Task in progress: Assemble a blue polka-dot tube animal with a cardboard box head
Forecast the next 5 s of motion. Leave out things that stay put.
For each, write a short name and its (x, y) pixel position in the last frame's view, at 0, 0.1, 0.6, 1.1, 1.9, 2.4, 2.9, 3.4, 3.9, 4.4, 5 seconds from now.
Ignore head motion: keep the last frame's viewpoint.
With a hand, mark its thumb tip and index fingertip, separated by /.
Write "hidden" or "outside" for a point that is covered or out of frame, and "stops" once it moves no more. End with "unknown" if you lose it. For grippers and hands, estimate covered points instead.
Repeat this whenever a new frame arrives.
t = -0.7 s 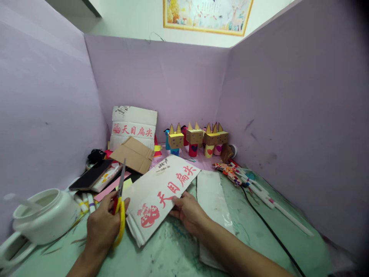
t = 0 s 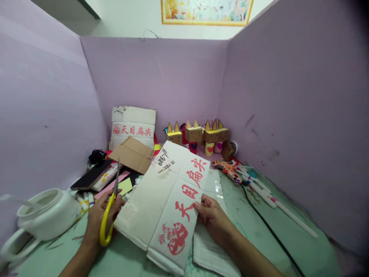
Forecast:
white cardboard sheet with red characters and panda print: (166, 204) (165, 207) (164, 208) (164, 208) (163, 210) (152, 208) (156, 210) (160, 212) (161, 210) (161, 203) (161, 202)
left hand: (124, 195)/(120, 191) (125, 195)/(125, 191) (131, 206)/(130, 196) (133, 205)/(131, 196) (132, 204)/(130, 196) (127, 201)/(124, 191) unknown
right hand: (192, 204)/(187, 196) (192, 205)/(186, 197) (190, 206)/(184, 196) (190, 206)/(184, 199) (192, 206)/(184, 201) (205, 222)/(199, 214) (210, 248)/(201, 223) outside/(154, 238) (159, 257)/(147, 236) (166, 245)/(152, 231) (168, 250)/(154, 228)

